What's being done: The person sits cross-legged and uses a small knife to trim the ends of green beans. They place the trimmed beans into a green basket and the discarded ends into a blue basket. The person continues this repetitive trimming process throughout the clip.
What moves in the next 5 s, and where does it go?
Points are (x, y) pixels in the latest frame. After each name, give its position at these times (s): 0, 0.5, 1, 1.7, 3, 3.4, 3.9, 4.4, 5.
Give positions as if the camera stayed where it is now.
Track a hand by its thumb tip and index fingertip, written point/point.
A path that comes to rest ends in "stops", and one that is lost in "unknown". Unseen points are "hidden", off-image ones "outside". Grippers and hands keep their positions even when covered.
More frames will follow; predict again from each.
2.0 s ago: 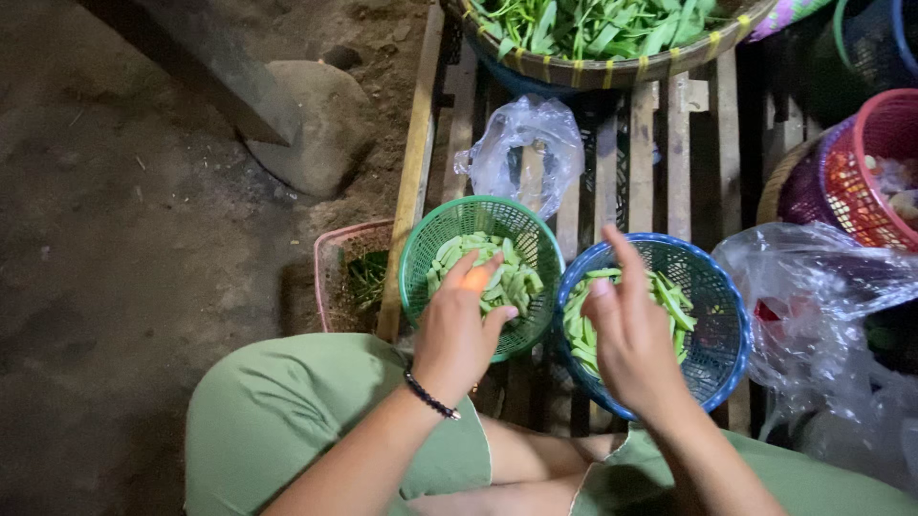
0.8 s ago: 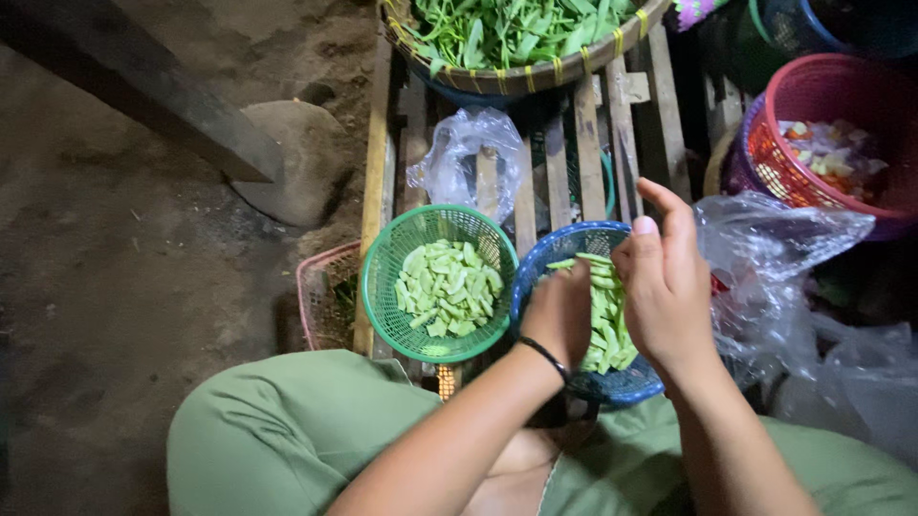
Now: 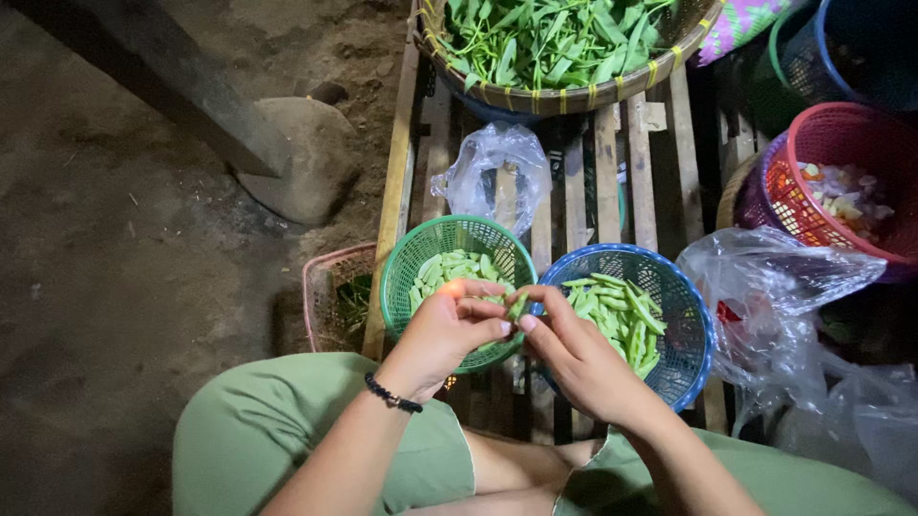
small knife: (525, 312) (505, 309) (503, 297) (506, 302) hidden (692, 212) (706, 208) (549, 295) (506, 310)
green bean: (516, 307) (501, 318) (505, 320) (507, 309) hidden hidden hidden hidden hidden
left hand: (503, 325)/(504, 299) (503, 322)/(501, 316) (508, 326)/(502, 318) (493, 326)/(483, 325) (483, 309)/(473, 269) (572, 328)/(572, 330) (597, 309)/(599, 307) (506, 306)/(512, 306) (495, 318)/(498, 319)
right hand: (527, 322)/(517, 302) (524, 323)/(522, 272) (521, 316)/(527, 299) (519, 322)/(521, 272) (540, 304)/(552, 250) (692, 249)/(705, 202) (709, 247)/(717, 205) (564, 311)/(567, 251) (524, 329)/(532, 264)

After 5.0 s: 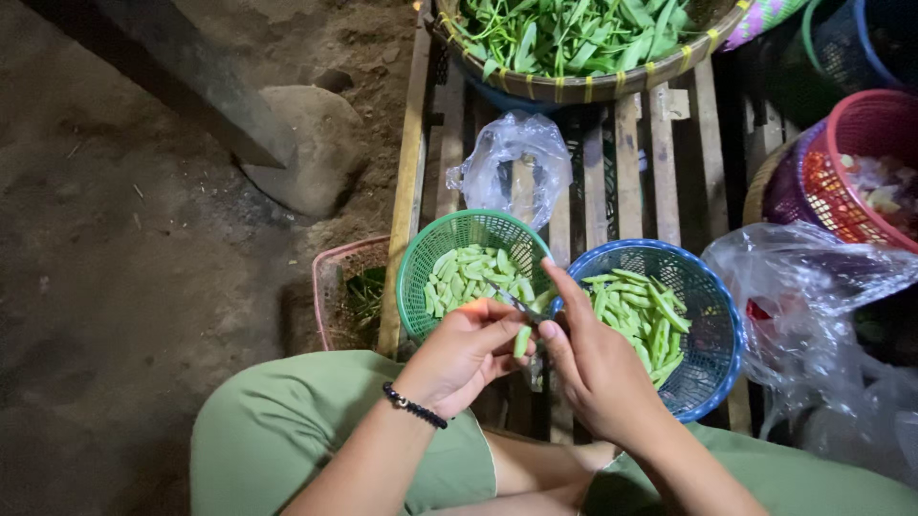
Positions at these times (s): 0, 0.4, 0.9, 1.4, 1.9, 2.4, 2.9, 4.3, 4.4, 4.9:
small knife: (528, 311) (521, 308) (524, 304) (536, 294) (536, 299) (550, 294) (511, 313) (678, 233) (692, 226) (638, 260)
green bean: (526, 330) (527, 336) (533, 345) (539, 311) (535, 320) (535, 326) hidden hidden hidden hidden
left hand: (514, 318)/(517, 318) (517, 321)/(518, 321) (531, 328)/(533, 322) (518, 327)/(521, 323) (521, 340)/(519, 332) (522, 338)/(516, 331) (511, 326)/(515, 321) (555, 330)/(553, 294) (578, 337)/(585, 314) (616, 360)/(611, 365)
right hand: (547, 330)/(555, 262) (542, 331)/(533, 287) (547, 325)/(550, 306) (557, 316)/(563, 293) (550, 314)/(559, 303) (563, 310)/(560, 268) (537, 336)/(532, 273) (667, 263)/(689, 211) (699, 256)/(717, 203) (737, 257)/(749, 209)

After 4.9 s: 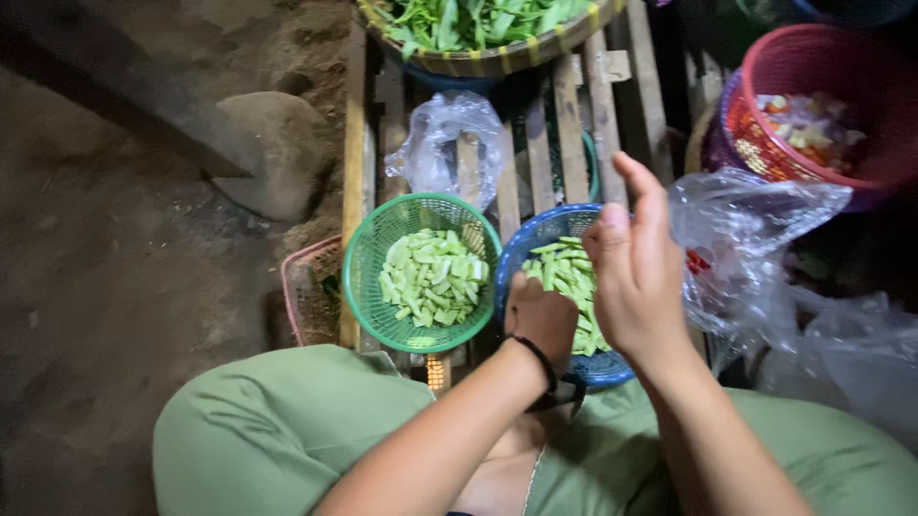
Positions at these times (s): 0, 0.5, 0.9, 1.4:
small knife: (532, 223) (487, 260) (453, 289) (434, 292)
green bean: hidden (499, 277) (451, 293) (442, 312)
left hand: (560, 328)/(558, 333) (497, 286)/(494, 268) (433, 300)/(444, 277) (432, 300)/(437, 294)
right hand: (612, 208)/(624, 159) (541, 243)/(538, 199) (462, 302)/(460, 243) (455, 309)/(451, 245)

